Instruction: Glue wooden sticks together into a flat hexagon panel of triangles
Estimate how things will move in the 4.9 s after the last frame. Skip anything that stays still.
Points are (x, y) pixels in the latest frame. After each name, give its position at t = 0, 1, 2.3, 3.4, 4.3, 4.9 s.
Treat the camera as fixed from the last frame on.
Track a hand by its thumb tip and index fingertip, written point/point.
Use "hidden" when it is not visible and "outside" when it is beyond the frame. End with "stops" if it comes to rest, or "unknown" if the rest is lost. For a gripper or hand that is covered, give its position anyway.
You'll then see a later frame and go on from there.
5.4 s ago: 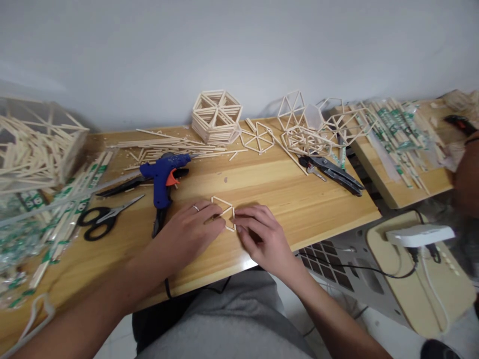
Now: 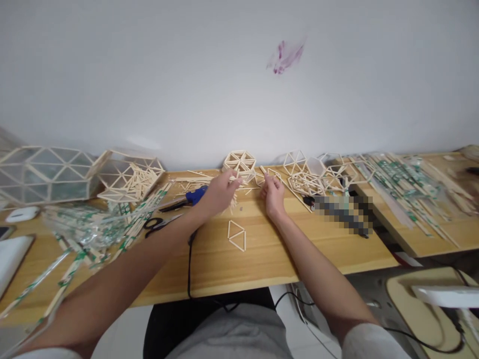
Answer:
blue hot glue gun: (195, 195) (195, 195) (198, 197) (198, 197) (189, 195) (186, 187)
bunch of short wooden sticks: (234, 191) (248, 196) (245, 210) stops
left hand: (239, 178)/(239, 182) (254, 207)/(259, 205) (195, 206)/(190, 213) (197, 210)/(196, 215) (188, 209)/(184, 205) (196, 191)/(195, 193)

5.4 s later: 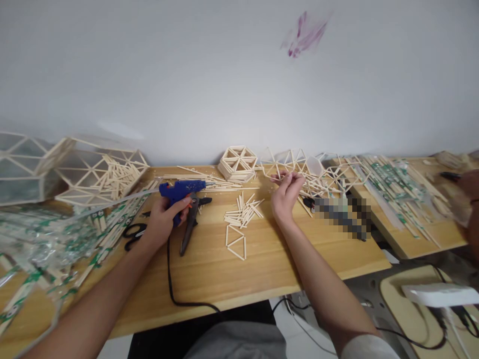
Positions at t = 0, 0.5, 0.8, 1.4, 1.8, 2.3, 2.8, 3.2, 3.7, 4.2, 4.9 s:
flat hexagon stick panel: (278, 167) (278, 168) (275, 167) (269, 176) (268, 179) (266, 181) (267, 191) stops
left hand: (190, 198)/(188, 202) (194, 201)/(190, 204) (194, 201)/(190, 204) (192, 199)/(189, 201) (190, 197)/(187, 199) (190, 198)/(186, 203) (191, 199)/(187, 202) (190, 198)/(185, 208) (191, 198)/(183, 212) stops
right hand: (289, 174)/(287, 173) (283, 174)/(283, 176) (277, 175)/(282, 173) (272, 177)/(277, 174) (272, 180)/(277, 175) (275, 186)/(269, 172) (253, 164)/(248, 158) (243, 163)/(232, 160) (241, 169)/(228, 161) stops

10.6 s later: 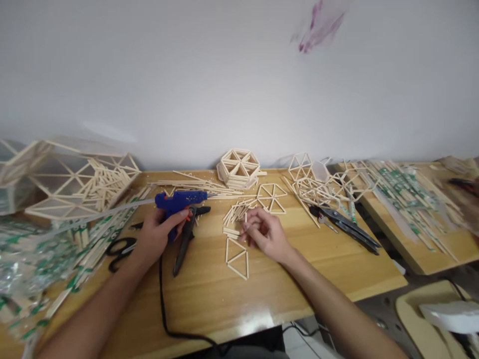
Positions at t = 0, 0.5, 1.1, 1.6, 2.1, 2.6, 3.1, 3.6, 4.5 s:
blue hot glue gun: (177, 204) (178, 202) (186, 209) (189, 216) (191, 216) (192, 216) (188, 212) stops
short wooden stick: (245, 220) (249, 213) (243, 216) (236, 219) (236, 221) (236, 220) (238, 267) (230, 275) (231, 274)
left hand: (188, 209)/(185, 220) (191, 210)/(189, 212) (194, 211)/(190, 222) (199, 220)/(194, 230) (198, 222)/(191, 233) (199, 222)/(190, 234) (197, 215)/(189, 230) (197, 215)/(188, 232) (197, 215)/(187, 233)
right hand: (242, 223)/(245, 222) (246, 218)/(250, 214) (242, 219)/(241, 216) (238, 224)/(235, 222) (237, 224)/(234, 222) (237, 224)/(234, 222) (242, 272)/(238, 270) (236, 282)/(227, 278) (237, 283)/(231, 289)

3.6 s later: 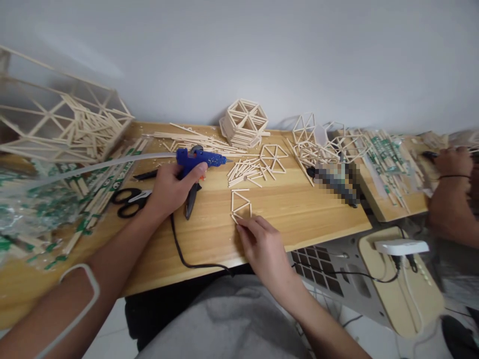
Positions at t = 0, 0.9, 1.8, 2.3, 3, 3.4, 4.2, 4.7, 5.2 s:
blue hot glue gun: (196, 162) (196, 161) (196, 161) (196, 161) (196, 161) (196, 161) (193, 161) (207, 180) (208, 181)
short wooden stick: hidden hidden hidden hidden hidden hidden (249, 180) (248, 191) (249, 192)
left hand: (205, 166)/(196, 183) (205, 166)/(195, 183) (205, 166)/(197, 182) (204, 166)/(194, 183) (205, 166)/(195, 183) (205, 166)/(197, 182) (201, 165)/(195, 181) (213, 185)/(195, 197) (215, 186)/(191, 198)
right hand: (242, 226)/(233, 223) (242, 227)/(237, 231) (238, 238)/(226, 232) (234, 238)/(225, 231) (233, 239)/(223, 234) (232, 239)/(223, 233) (255, 191)/(245, 190) (252, 194)/(245, 193) (251, 195)/(243, 193)

